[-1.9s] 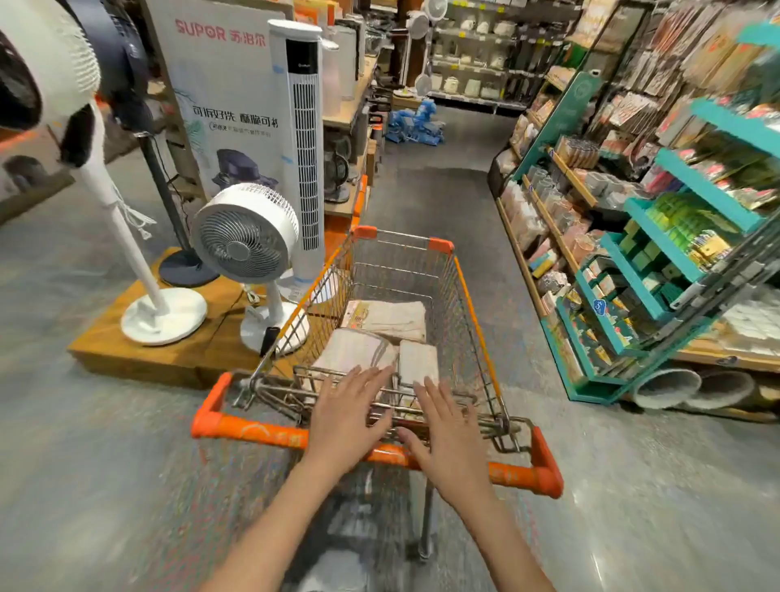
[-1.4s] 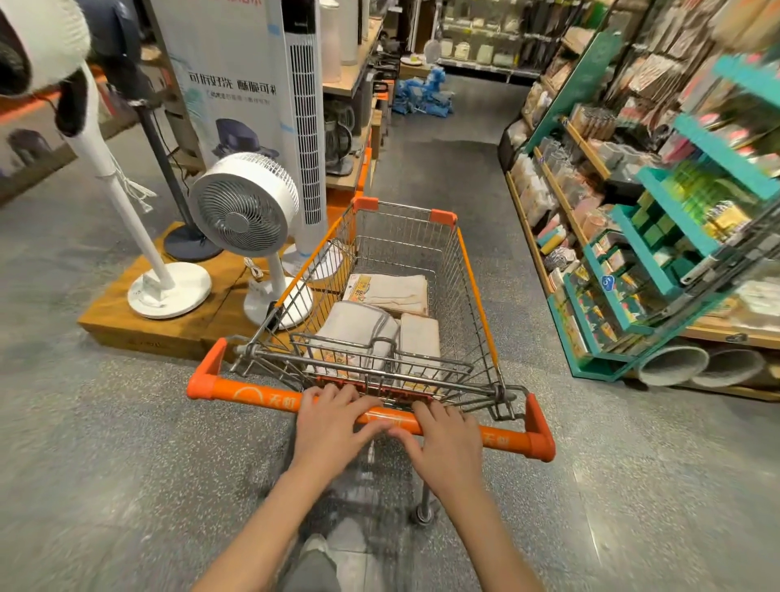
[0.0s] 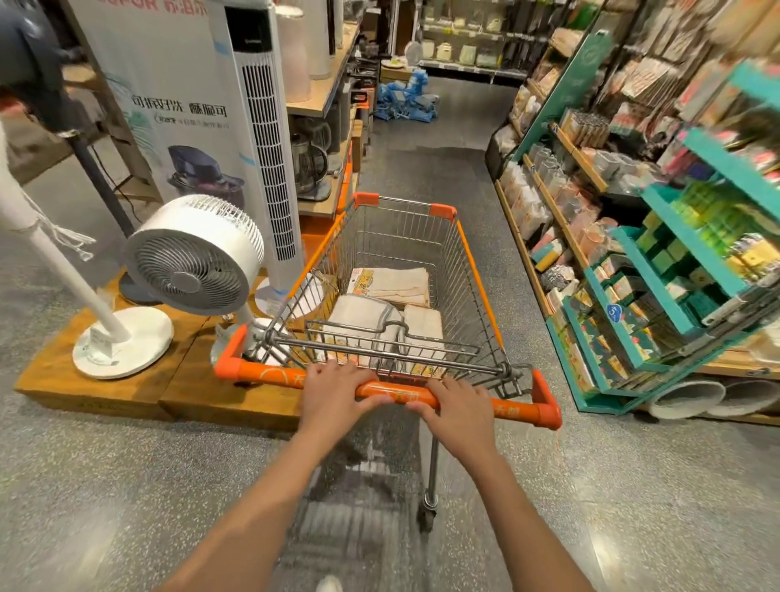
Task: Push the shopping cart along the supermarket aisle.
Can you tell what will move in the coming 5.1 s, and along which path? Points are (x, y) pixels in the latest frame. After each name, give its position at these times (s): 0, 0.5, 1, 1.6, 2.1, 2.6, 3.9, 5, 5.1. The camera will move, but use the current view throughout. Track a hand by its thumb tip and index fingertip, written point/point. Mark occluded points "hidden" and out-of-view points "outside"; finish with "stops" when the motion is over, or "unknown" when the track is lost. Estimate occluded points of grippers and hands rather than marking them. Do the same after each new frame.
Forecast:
orange-trimmed wire shopping cart: (392, 308) (408, 261) (436, 226) (455, 189) (453, 162) (447, 138) (454, 97) (446, 76) (446, 75)
left hand: (397, 394)/(376, 374) (421, 327)/(402, 317) (447, 276)/(427, 275) (464, 225)/(443, 234) (461, 194)/(443, 202) (454, 165)/(440, 174) (459, 115)/(445, 125) (453, 87)/(442, 99) (453, 86)/(442, 98)
right hand: (409, 398)/(426, 386) (430, 326)/(441, 321) (453, 284)/(464, 283) (468, 236)/(475, 239) (465, 204)/(471, 205) (459, 174)/(465, 177) (461, 123)/(464, 127) (455, 97)/(457, 101) (455, 96)/(458, 99)

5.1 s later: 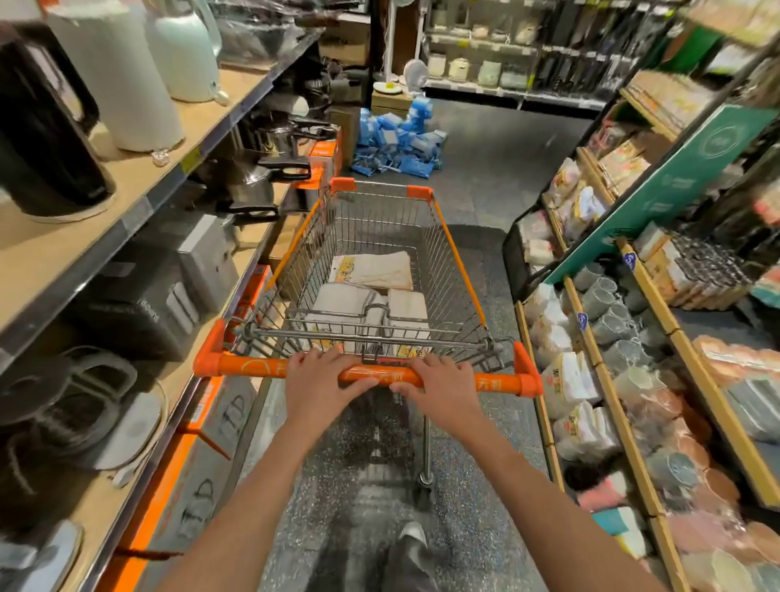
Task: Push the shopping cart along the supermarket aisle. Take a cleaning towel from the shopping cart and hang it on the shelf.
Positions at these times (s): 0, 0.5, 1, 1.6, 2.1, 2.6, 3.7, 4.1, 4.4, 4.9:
orange-trimmed wire shopping cart: (375, 293) (384, 253) (375, 229) (364, 222) (377, 224) (378, 222) (340, 184) stops
left hand: (378, 375)/(359, 363) (375, 310)/(353, 311) (346, 273)/(333, 278) (365, 229)/(339, 212) (361, 238)/(342, 234) (348, 245)/(329, 236) (354, 205)/(335, 197) (354, 220)/(336, 220) (353, 231)/(333, 226) (355, 236)/(333, 240)
right hand: (391, 380)/(408, 358) (391, 325)/(387, 307) (413, 274)/(405, 245) (388, 265)/(383, 247) (433, 219)/(415, 229) (429, 212)/(402, 227) (369, 194)/(361, 201) (351, 212)/(344, 209) (348, 231)/(340, 226) (347, 235)/(339, 232)

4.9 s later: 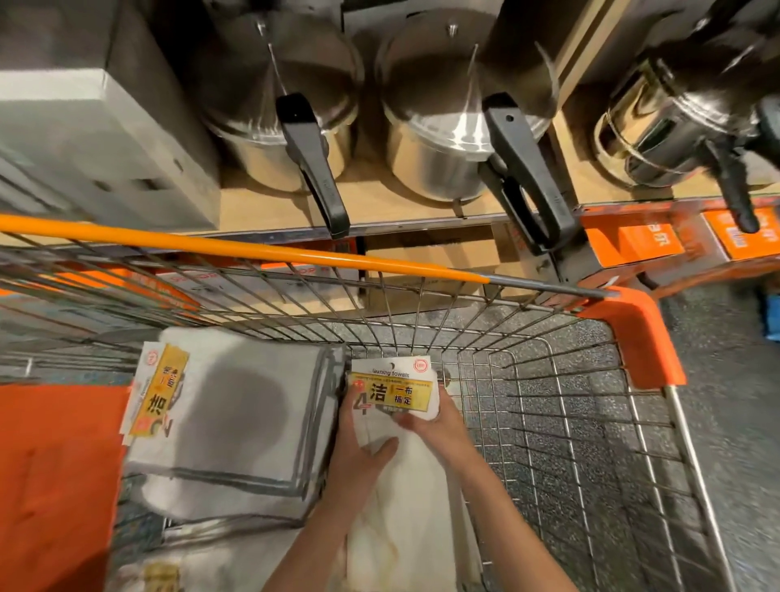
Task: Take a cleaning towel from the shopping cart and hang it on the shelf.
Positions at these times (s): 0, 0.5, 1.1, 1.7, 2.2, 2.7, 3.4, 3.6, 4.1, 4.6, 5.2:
left hand: (394, 443)/(364, 386) (411, 447)/(375, 388) (403, 442)/(362, 377) (393, 443)/(360, 376) (427, 438)/(367, 347) unknown
right hand: (389, 420)/(401, 393) (394, 423)/(414, 390) (387, 413)/(416, 380) (381, 412)/(417, 369) (417, 407)/(464, 348) unknown

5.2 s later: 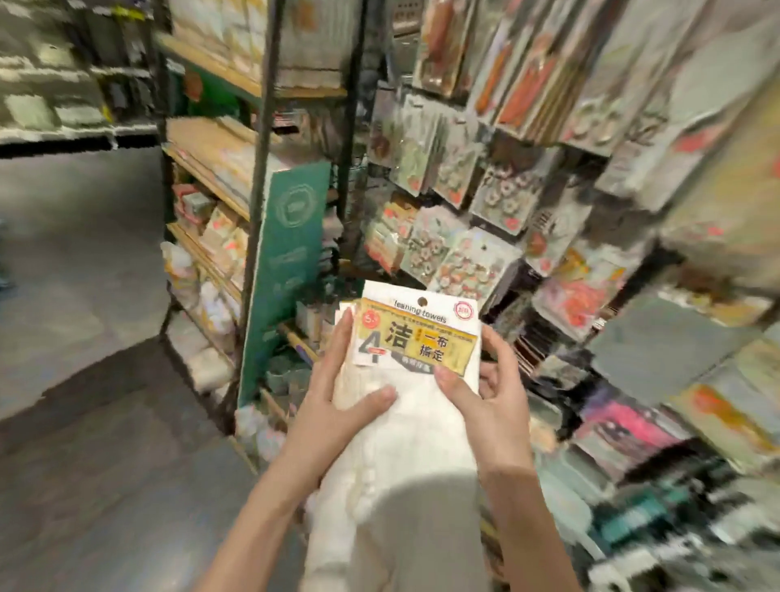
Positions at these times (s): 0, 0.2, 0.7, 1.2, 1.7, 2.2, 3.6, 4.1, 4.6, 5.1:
white cleaning towel pack with yellow label: (402, 439) (544, 445) (765, 543) outside outside outside outside outside outside outside
white cleaning towel pack with yellow label: (345, 317) (464, 332) (634, 414) outside outside outside outside outside outside outside
left hand: (403, 393)/(352, 306) (502, 394)/(482, 324) (681, 475)/(661, 404) outside outside outside (762, 475)/(740, 430) (755, 483)/(757, 444) outside/(747, 437) outside/(762, 433)
right hand: (432, 373)/(470, 323) (543, 392)/(592, 357) (750, 490)/outside outside outside outside outside outside outside outside

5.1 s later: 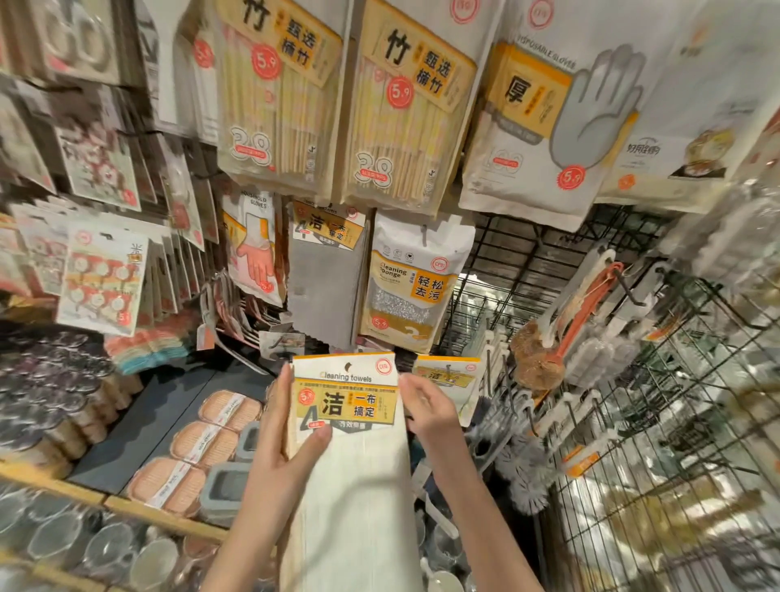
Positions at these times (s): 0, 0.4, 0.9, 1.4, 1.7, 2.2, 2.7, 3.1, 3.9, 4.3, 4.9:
white cleaning towel pack with yellow label: (350, 476) (334, 508) (344, 504) (407, 480) (430, 482) (439, 452) (442, 432) (440, 408) (474, 357) stops
white cleaning towel pack with yellow label: hidden (265, 438) (267, 440) (320, 477) (332, 463) (332, 444) (340, 434) (340, 437) (369, 494) (385, 513) (427, 488)
white cleaning towel pack with yellow label: hidden hidden hidden hidden hidden hidden hidden hidden (302, 396) (308, 409) (351, 474)
left hand: (336, 424)/(294, 362) (330, 439)/(295, 379) (326, 432)/(299, 378) (321, 420)/(302, 369) (319, 414)/(301, 366) (310, 411)/(291, 361) (315, 411)/(296, 360) (308, 415)/(293, 362) (350, 440)/(323, 387) (357, 440)/(325, 390) (348, 426)/(333, 379)
right hand: (397, 382)/(391, 378) (367, 416)/(382, 397) (378, 405)/(397, 387) (440, 401)/(465, 374) (455, 408)/(473, 392) (459, 401)/(475, 384) (462, 387)/(472, 370) (473, 386)/(476, 362) (384, 419)/(396, 389) (397, 426)/(409, 386) (446, 418)/(463, 379)

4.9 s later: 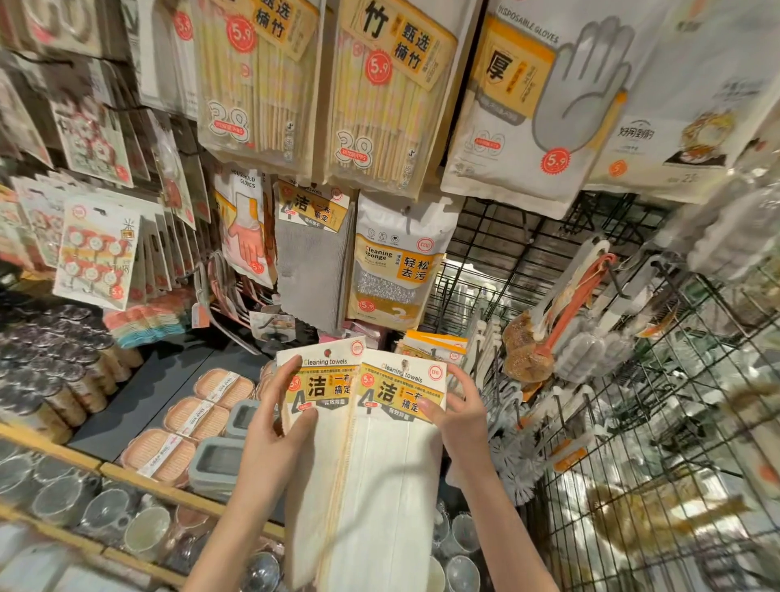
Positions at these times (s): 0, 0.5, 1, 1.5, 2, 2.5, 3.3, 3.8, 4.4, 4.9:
white cleaning towel pack with yellow label: (388, 470) (406, 448) (416, 438) (421, 420) (424, 389) (437, 338) stops
white cleaning towel pack with yellow label: (314, 452) (305, 433) (308, 427) (311, 428) (317, 434) (342, 444) (389, 463) (421, 433) (420, 416) (421, 396)
left hand: (316, 406)/(301, 358) (289, 396)/(276, 348) (289, 392)/(276, 345) (293, 393)/(280, 345) (295, 395)/(282, 348) (321, 401)/(311, 353) (330, 404)/(328, 374) (310, 395)/(317, 384) (306, 395)/(314, 386) (297, 394)/(302, 380)
right hand: (420, 404)/(440, 366) (436, 391)/(456, 368) (444, 393)/(460, 370) (445, 374)/(459, 358) (455, 375)/(466, 358) (374, 383)/(385, 353) (422, 406)/(438, 376) (453, 390)/(467, 371) (448, 383)/(456, 371) (448, 372)/(462, 360)

